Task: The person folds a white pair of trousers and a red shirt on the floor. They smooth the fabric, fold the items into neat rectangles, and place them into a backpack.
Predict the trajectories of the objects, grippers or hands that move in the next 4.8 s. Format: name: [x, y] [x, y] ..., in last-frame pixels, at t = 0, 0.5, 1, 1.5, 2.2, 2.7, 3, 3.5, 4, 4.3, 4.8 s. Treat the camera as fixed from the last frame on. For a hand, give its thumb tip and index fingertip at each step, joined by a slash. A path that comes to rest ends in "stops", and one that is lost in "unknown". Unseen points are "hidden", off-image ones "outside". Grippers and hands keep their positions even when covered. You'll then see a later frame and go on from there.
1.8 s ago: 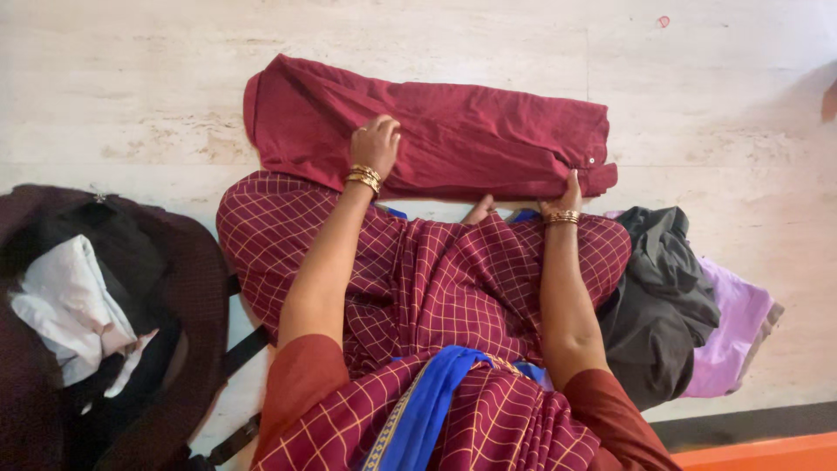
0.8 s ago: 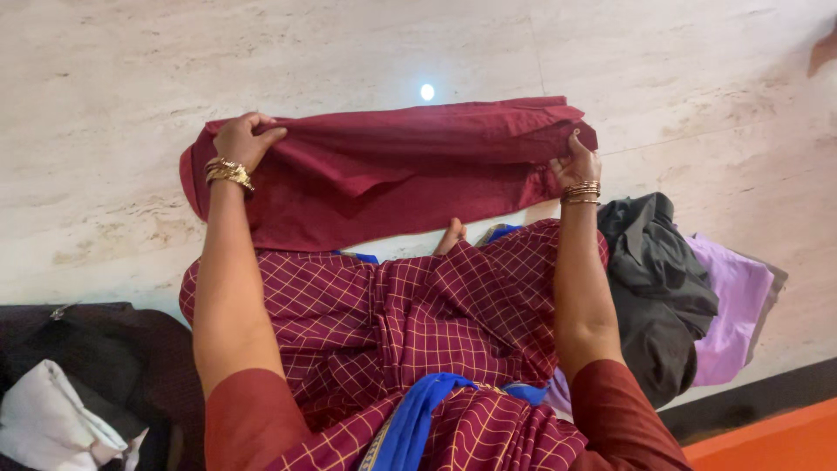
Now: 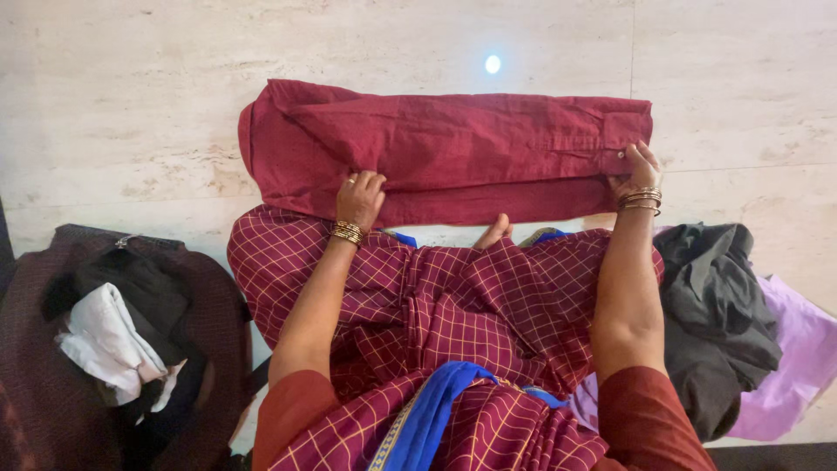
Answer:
red shirt: [442, 156] [443, 159] [431, 152] [449, 144] [453, 152] [449, 157] [446, 157] [451, 159] [462, 146] [453, 147] [455, 147]
left hand: [381, 188]/[382, 177] [381, 193]/[375, 186] [410, 132]/[388, 104] [415, 129]/[393, 99] [376, 116]/[355, 86] [378, 122]/[362, 93] [377, 120]/[361, 92] [387, 128]/[369, 98] [438, 152]/[430, 120] [438, 149]/[429, 118] [422, 174]/[409, 146]
right hand: [631, 143]/[638, 134] [625, 144]/[636, 134] [446, 151]/[453, 126] [553, 112]/[576, 85] [554, 122]/[576, 98] [552, 129]/[572, 107] [554, 128]/[575, 104] [529, 130]/[549, 107] [575, 129]/[602, 107] [574, 126]/[599, 103] [637, 146]/[667, 144]

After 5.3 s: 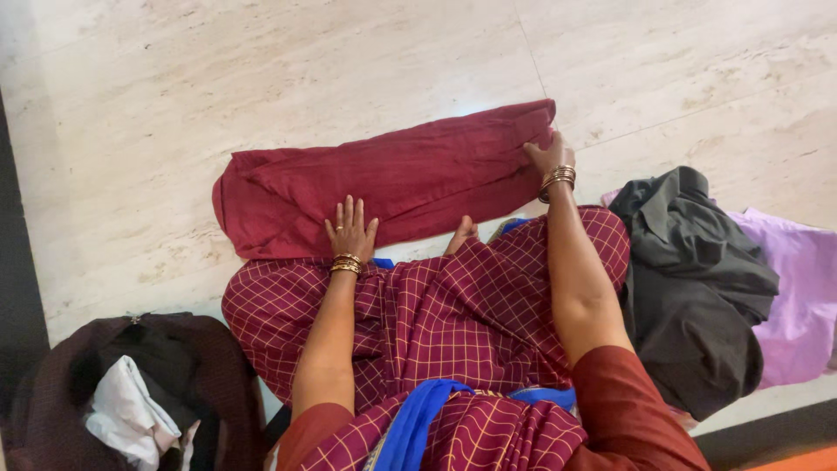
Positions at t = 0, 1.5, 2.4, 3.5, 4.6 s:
red shirt: [390, 183] [336, 193] [332, 179] [304, 187] [358, 169]
left hand: [376, 219]/[359, 199] [381, 203]/[364, 176] [404, 174]/[390, 150] [330, 201]/[320, 193] [353, 226]/[353, 217]
right hand: [525, 146]/[547, 133] [456, 185]/[463, 166] [418, 153]/[427, 126] [381, 197]/[392, 173] [387, 216]/[384, 171]

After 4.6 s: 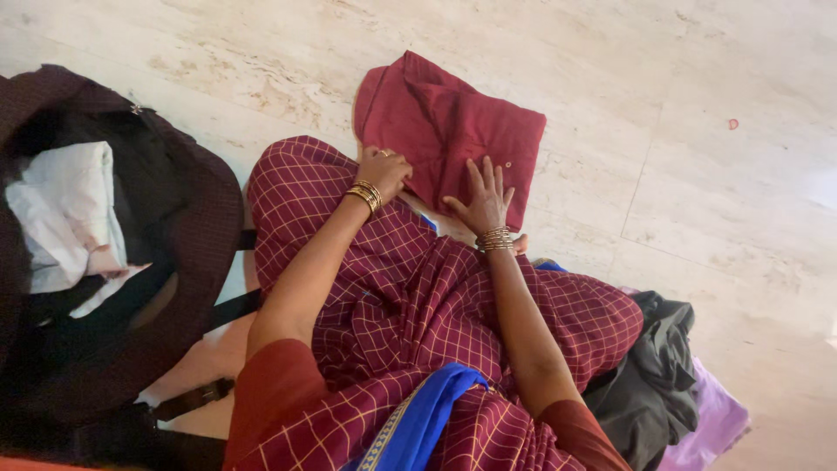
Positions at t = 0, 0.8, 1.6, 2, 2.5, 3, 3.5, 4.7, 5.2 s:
red shirt: [450, 140] [451, 156] [460, 157] [448, 173] [457, 165] [458, 164] [453, 161] [460, 164] [293, 160]
left hand: [402, 184]/[407, 175] [380, 130]/[369, 118] [463, 211]/[478, 187] [453, 205]/[459, 198] [475, 174]/[470, 142] [466, 179]/[470, 149] [445, 149]/[446, 124] [434, 147]/[410, 129] [248, 192]/[234, 180]
right hand: [443, 200]/[471, 160] [514, 178]/[523, 177] [487, 196]/[502, 189] [479, 182]/[497, 172] [491, 192]/[503, 182] [475, 134]/[496, 113] [488, 162]/[510, 146] [500, 172]/[502, 177] [330, 145]/[333, 124]

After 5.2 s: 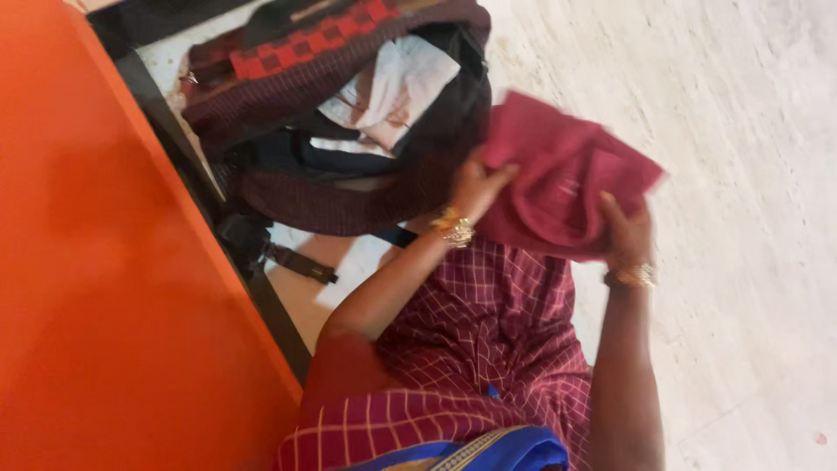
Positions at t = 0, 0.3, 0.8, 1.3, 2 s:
red shirt: [562, 178] [424, 119] [403, 114] [435, 108] hidden
left hand: [512, 167]/[506, 150] [366, 111]/[348, 93] [404, 90]/[400, 74] [421, 81]/[405, 66] [566, 239]/[573, 234]
right hand: [603, 195]/[612, 184] [468, 123]/[482, 101] [436, 101]/[450, 67] [424, 100]/[442, 62] [543, 299]/[552, 280]

